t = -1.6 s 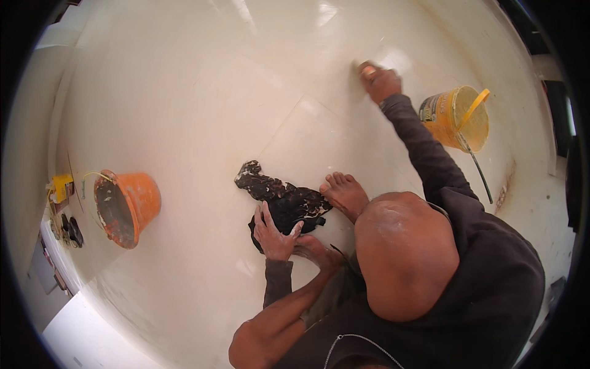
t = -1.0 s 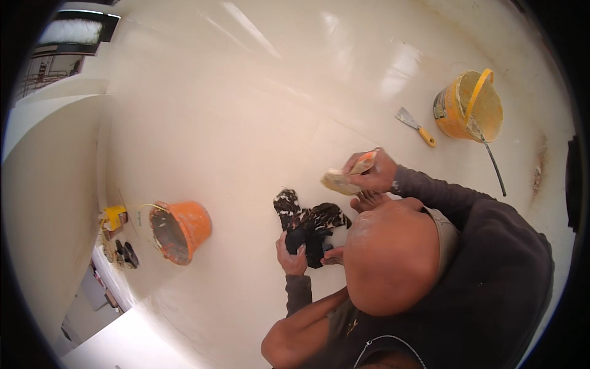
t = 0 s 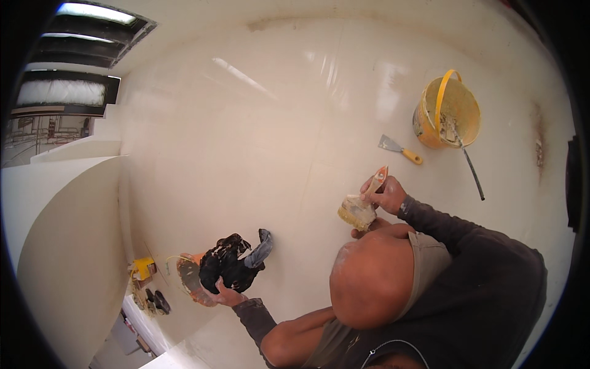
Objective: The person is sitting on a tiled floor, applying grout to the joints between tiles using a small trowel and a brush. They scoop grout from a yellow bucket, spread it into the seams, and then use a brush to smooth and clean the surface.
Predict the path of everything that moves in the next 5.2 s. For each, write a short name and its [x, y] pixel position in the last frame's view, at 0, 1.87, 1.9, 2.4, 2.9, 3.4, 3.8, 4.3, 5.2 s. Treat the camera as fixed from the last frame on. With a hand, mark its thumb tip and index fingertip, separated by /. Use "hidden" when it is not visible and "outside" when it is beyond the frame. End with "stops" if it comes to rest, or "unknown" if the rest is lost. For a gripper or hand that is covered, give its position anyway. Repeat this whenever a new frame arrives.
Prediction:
black stained rag: [230, 263] [239, 271] [237, 274] [220, 307] [234, 359] outside outside [260, 363] [260, 335]
wide paintbrush with orange-tipped handle: [363, 205] [283, 108] [286, 95] [267, 271] [297, 299] [270, 350] [298, 334] [321, 346] [315, 350]
left hand: [219, 280]/[200, 277] [222, 276]/[212, 281] [221, 279]/[211, 284] [204, 316]/[199, 317] outside/[231, 368] outside outside outside [273, 349]/[267, 345]
right hand: [364, 197]/[366, 192] [281, 113]/[281, 111] [282, 100]/[284, 98] [273, 270]/[269, 270] [298, 302]/[302, 297] [271, 351]/[270, 349] [298, 334]/[299, 332] [322, 349]/[325, 345] [316, 351]/[318, 349]

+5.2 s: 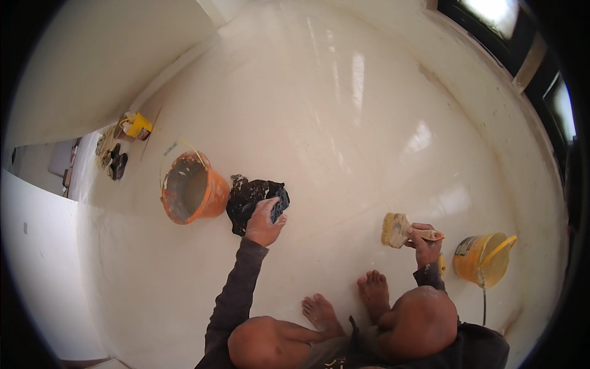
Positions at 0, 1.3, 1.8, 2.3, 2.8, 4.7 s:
black stained rag: [254, 200] [255, 217] stops
wide paintbrush with orange-tipped handle: [404, 232] [507, 316] hidden hidden hidden [315, 18]
yellow grout bucket with mixing rod: [481, 260] [483, 243] [471, 204] [405, 84] [238, 98] [229, 101]
putty knife with yellow handle: [442, 264] [442, 264] [442, 264] [459, 235] [481, 152] [320, 44]
left hand: [284, 217]/[275, 199] [483, 248]/[476, 220] [465, 206]/[459, 188] [400, 88]/[387, 78] [234, 99]/[231, 104] [230, 94]/[226, 102]
right hand: [412, 230]/[414, 228] [525, 313]/[520, 312] [432, 254]/[442, 242] [462, 249]/[468, 243] [483, 150]/[490, 145] [310, 23]/[309, 22]

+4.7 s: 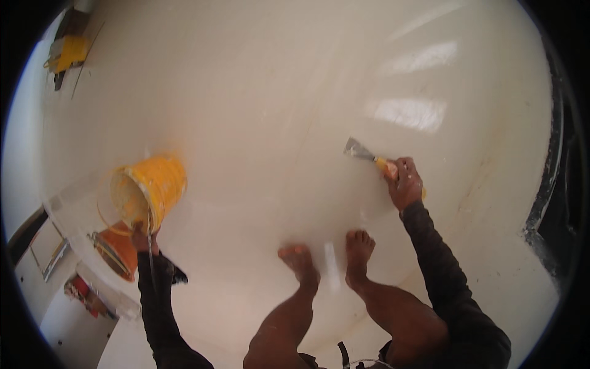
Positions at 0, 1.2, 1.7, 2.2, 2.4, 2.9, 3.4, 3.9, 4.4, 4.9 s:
wide paintbrush with orange-tipped handle: [406, 181] [476, 89] [327, 22] outside outside outside hidden hidden outside outside
yellow grout bucket with mixing rod: [149, 190] [168, 110] outside outside outside outside stops
putty knife with yellow handle: [369, 156] [343, 182] [343, 182] [343, 182] [343, 182] [343, 182] [343, 182] [343, 182] [364, 178] [367, 4]
left hand: [148, 218]/[142, 214] [150, 150]/[147, 130] [166, 5]/outside outside outside outside outside [333, 57]/[313, 55] [397, 152]/[390, 164] outside
right hand: [387, 174]/[392, 163] [530, 99]/[512, 99] outside outside outside outside unknown

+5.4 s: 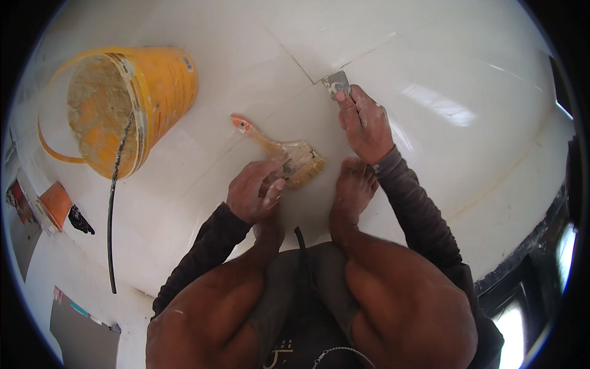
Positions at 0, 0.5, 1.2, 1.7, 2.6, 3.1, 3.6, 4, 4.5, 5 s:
putty knife with yellow handle: [340, 90] [329, 86] [345, 76] [331, 84] [331, 83] [323, 75] [322, 72] [309, 50] [327, 76] [325, 80]
left hand: [284, 182]/[277, 165] [259, 171]/[260, 162] [266, 181]/[264, 170] [254, 170]/[251, 160] [191, 130]/[188, 128] [192, 126]/[189, 127] [188, 124]/[184, 124] [185, 122]/[180, 123] [187, 127]/[182, 125] [192, 132]/[188, 131]
right hand: [343, 95]/[346, 106] [320, 92]/[330, 94] [337, 94]/[343, 102] [319, 96]/[327, 97] [315, 99]/[325, 107] [313, 91]/[322, 95] [295, 76]/[308, 82] [284, 74]/[294, 78] [306, 86]/[314, 93] [301, 90]/[311, 94]

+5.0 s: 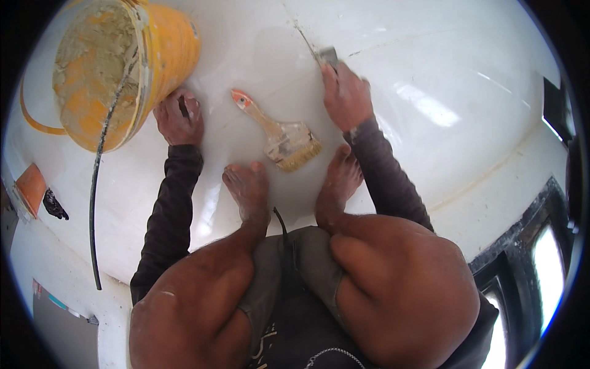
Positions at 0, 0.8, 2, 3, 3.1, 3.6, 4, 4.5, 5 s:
putty knife with yellow handle: [329, 59] [320, 45] [307, 33] [329, 65] [335, 66] [328, 64] [360, 66] [347, 74] [350, 75]
right hand: [322, 61]/[329, 67] [319, 56]/[327, 64] [312, 58]/[322, 60] [333, 76]/[342, 84] [334, 77]/[342, 85] [325, 73]/[334, 78] [347, 62]/[346, 77] [336, 79]/[343, 85] [344, 74]/[343, 94]

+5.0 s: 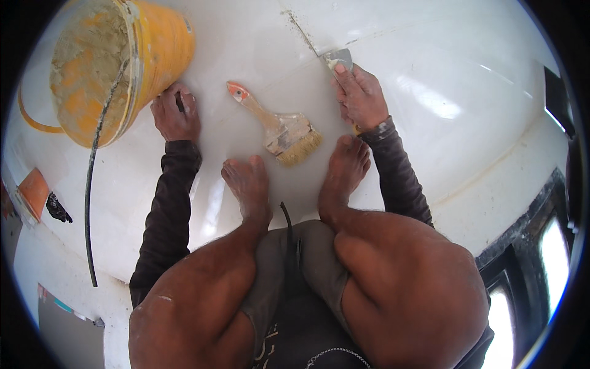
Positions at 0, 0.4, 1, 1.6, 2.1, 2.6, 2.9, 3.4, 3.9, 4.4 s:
wide paintbrush with orange-tipped handle: [283, 130] [283, 130] [283, 130] [288, 130] [300, 112] [315, 19] outside [263, 127] [187, 167] [173, 192]
putty knife with yellow handle: [340, 63] [325, 61] [327, 49] [401, 58] [489, 118] [489, 118] [489, 118] [429, 55] [396, 43] [360, 42]
left hand: [186, 90]/[181, 89] [187, 92]/[181, 90] [188, 91]/[183, 89] [242, 120]/[245, 96] [285, 149]/[295, 109] [185, 139]/[156, 82] [207, 117]/[184, 65] [284, 110]/[275, 96] [195, 150]/[185, 124] [162, 175]/[155, 153]
right hand: [337, 66]/[339, 86] [326, 68]/[337, 67] [322, 56]/[332, 54] [372, 58]/[373, 52] [329, 146]/[320, 117] [322, 6]/outside outside [410, 52]/[425, 44] [390, 45]/[391, 36] [360, 41]/[358, 31]

